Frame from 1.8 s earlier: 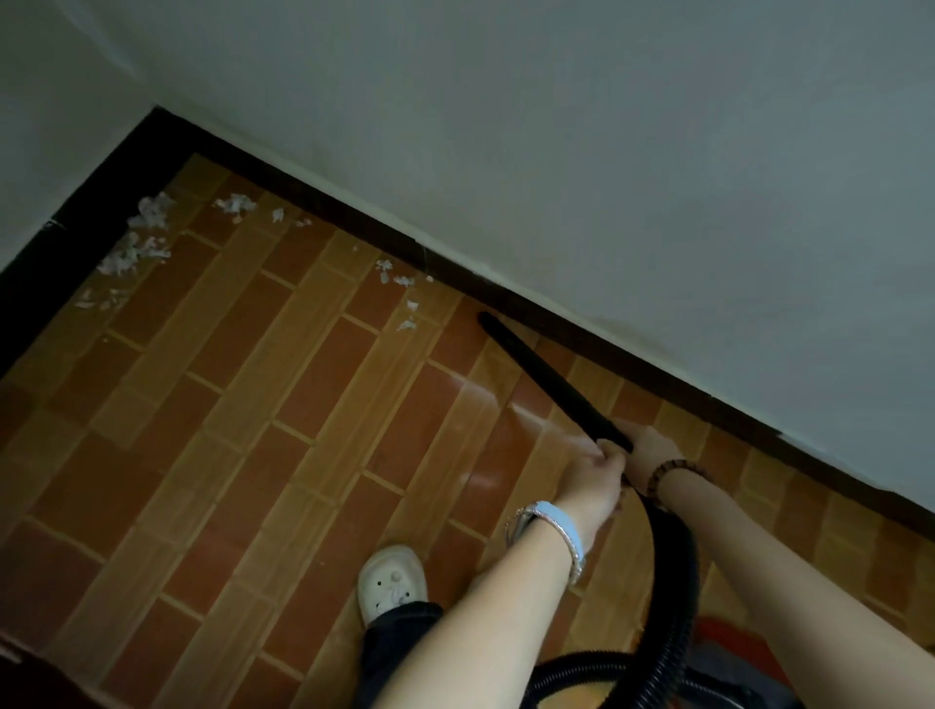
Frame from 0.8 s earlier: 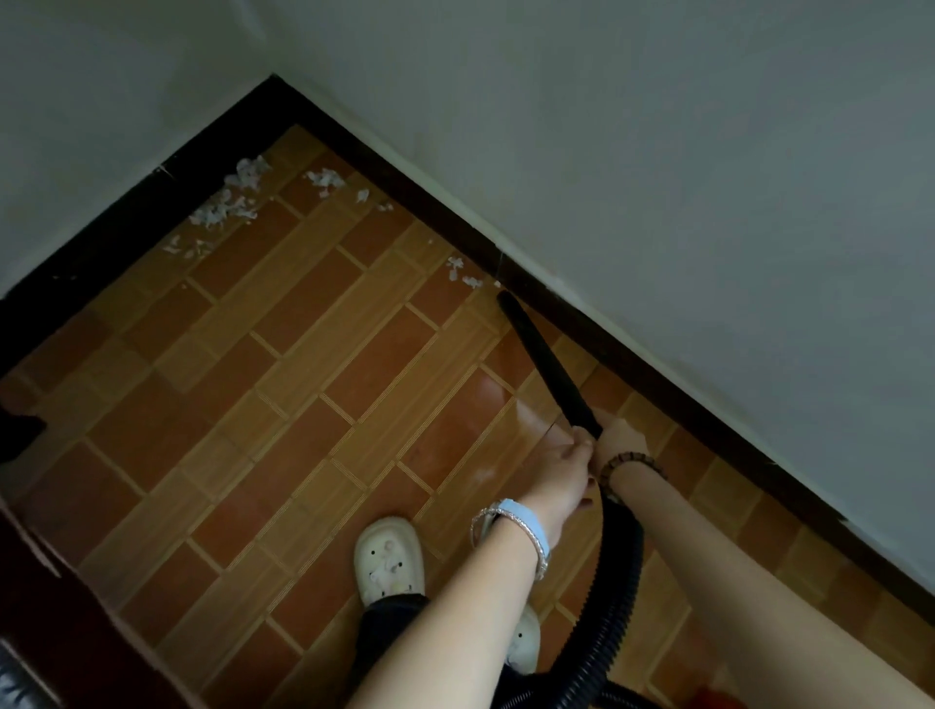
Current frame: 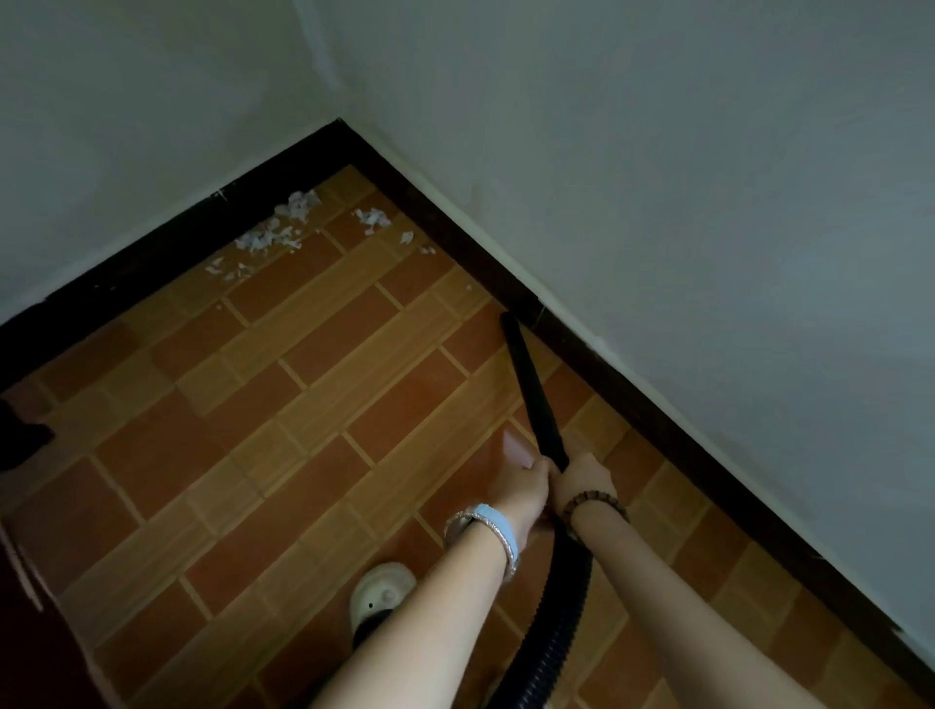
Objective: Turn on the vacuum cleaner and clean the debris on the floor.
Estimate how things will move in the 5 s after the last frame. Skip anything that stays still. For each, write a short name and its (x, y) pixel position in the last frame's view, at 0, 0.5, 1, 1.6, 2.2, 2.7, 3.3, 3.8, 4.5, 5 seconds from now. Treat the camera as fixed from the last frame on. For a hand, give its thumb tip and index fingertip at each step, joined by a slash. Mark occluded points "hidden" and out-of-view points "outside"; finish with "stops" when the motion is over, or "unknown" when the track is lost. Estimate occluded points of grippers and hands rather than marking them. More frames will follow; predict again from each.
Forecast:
black vacuum wand with hose: (546, 431) (489, 374) (463, 357) (427, 337) (402, 311) (403, 310) (373, 325) (399, 301) (381, 268) (389, 257)
left hand: (546, 457)/(561, 475) (506, 397)/(504, 399) (475, 374)/(481, 383) (434, 358)/(446, 372) (412, 331)/(419, 346) (411, 330)/(419, 343) (387, 346)/(391, 356) (398, 315)/(409, 328) (394, 295)/(400, 305) (405, 271)/(409, 279)
right hand: (552, 457)/(553, 445) (499, 417)/(496, 385) (466, 385)/(468, 360) (433, 372)/(441, 332) (407, 350)/(416, 309) (409, 348)/(416, 308) (372, 356)/(379, 321) (396, 323)/(404, 294) (388, 303)/(389, 267) (399, 277)/(399, 262)

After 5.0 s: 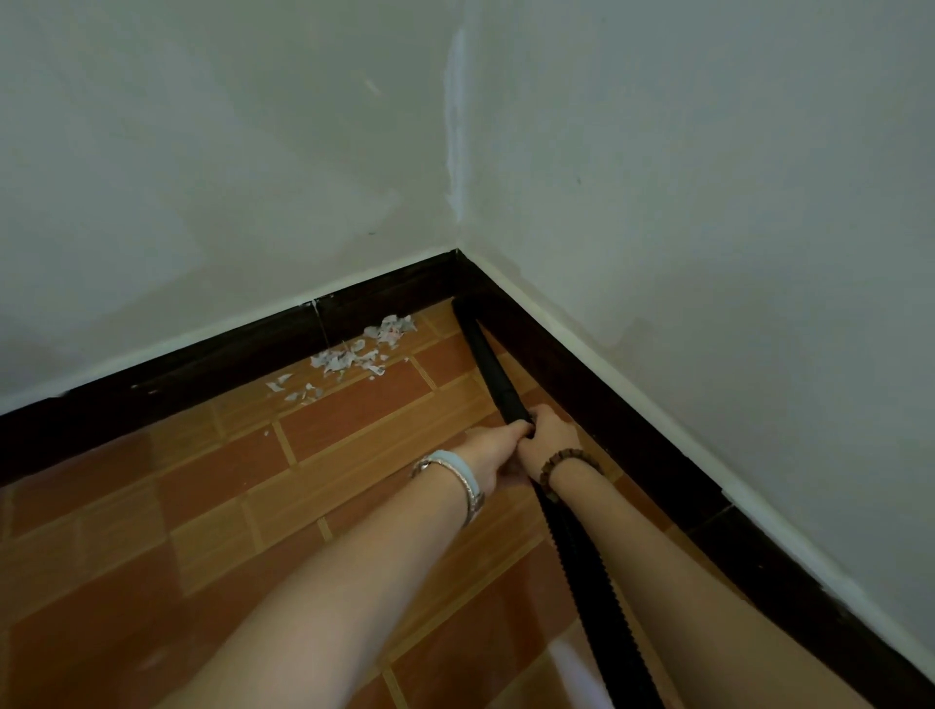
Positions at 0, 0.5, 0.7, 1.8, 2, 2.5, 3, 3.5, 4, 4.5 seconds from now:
black vacuum wand with hose: (510, 403) (501, 401) (483, 411) (496, 442) (480, 460) (478, 489) (430, 492) (351, 541) (278, 548) (154, 581)
left hand: (531, 425)/(530, 437) (523, 421)/(522, 432) (509, 434)/(508, 444) (526, 465)/(526, 477) (511, 485)/(511, 497) (513, 523)/(522, 540) (466, 508)/(472, 520) (391, 555)/(405, 559) (314, 559)/(335, 562) (188, 592)/(217, 594)
right hand: (523, 434)/(521, 412) (515, 427)/(506, 413) (501, 442)/(490, 424) (518, 470)/(499, 456) (500, 488)/(483, 470) (502, 529)/(492, 517) (462, 543)/(455, 534) (390, 596)/(372, 565) (313, 596)/(296, 569) (191, 627)/(183, 608)

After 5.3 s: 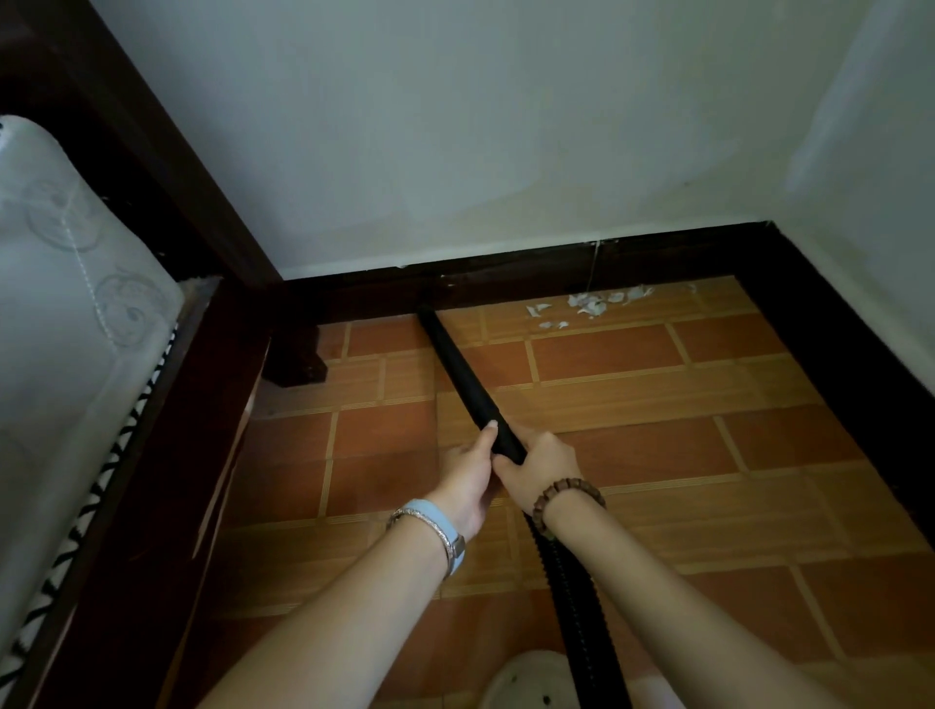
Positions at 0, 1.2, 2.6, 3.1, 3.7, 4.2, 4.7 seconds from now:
black vacuum wand with hose: (484, 409) (607, 433) (602, 433) (639, 429) (686, 440) (646, 424) (688, 417)
left hand: (496, 427)/(513, 441) (625, 460)/(637, 478) (619, 456)/(627, 476) (656, 460)/(669, 476) (709, 469)/(717, 489) (664, 451)/(673, 471) (702, 436)/(708, 458)
right hand: (498, 450)/(491, 424) (624, 485)/(615, 454) (614, 483)/(606, 460) (664, 491)/(651, 453) (708, 496)/(696, 471) (666, 478)/(656, 448) (699, 458)/(690, 441)

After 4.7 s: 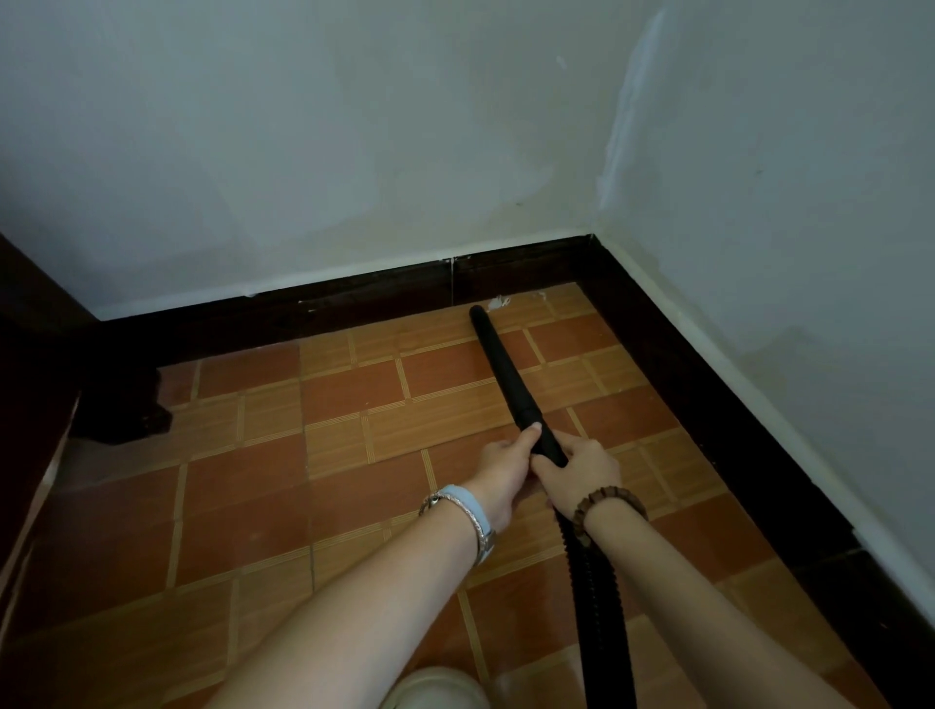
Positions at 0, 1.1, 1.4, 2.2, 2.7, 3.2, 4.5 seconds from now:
black vacuum wand with hose: (526, 411) (615, 376) (615, 366) (541, 385) (458, 408) (402, 436) (685, 484)
left hand: (539, 426)/(549, 445) (625, 392)/(633, 409) (624, 384)/(634, 401) (557, 403)/(565, 421) (475, 425)/(476, 442) (420, 457)/(430, 471) (701, 507)/(699, 531)
right hand: (534, 447)/(529, 433) (619, 405)/(614, 403) (616, 398)/(613, 400) (554, 420)/(549, 405) (471, 446)/(467, 427) (415, 479)/(411, 457) (688, 529)/(676, 527)

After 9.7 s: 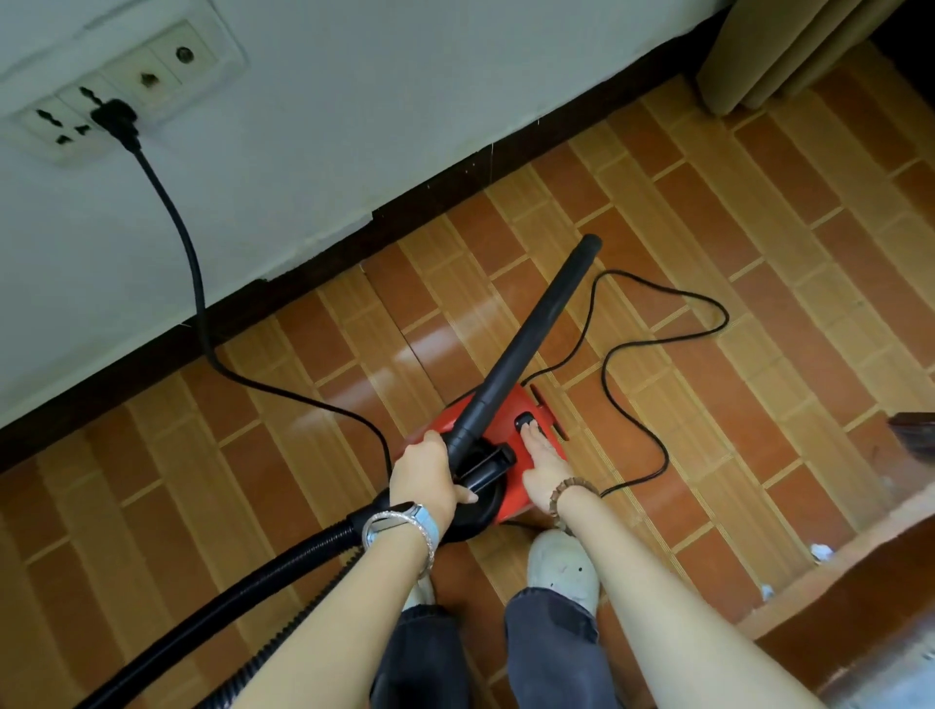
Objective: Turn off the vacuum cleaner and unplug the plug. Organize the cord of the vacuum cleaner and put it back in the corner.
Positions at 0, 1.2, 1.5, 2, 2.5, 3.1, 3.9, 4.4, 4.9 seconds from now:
black vacuum wand with hose: (510, 368) (371, 195) outside outside (31, 62) (56, 79) hidden hidden hidden
black power cord with plug: (200, 307) (200, 307) (200, 307) (200, 307) (221, 199) (285, 271) outside hidden (255, 320)
left hand: (474, 498)/(440, 459) (219, 647)/(197, 670) outside outside outside (26, 343)/outside outside unknown
right hand: (539, 474)/(523, 419) (185, 427)/(302, 395) outside (50, 191)/(68, 189) (117, 117)/(103, 128) (187, 194)/(178, 209) unknown

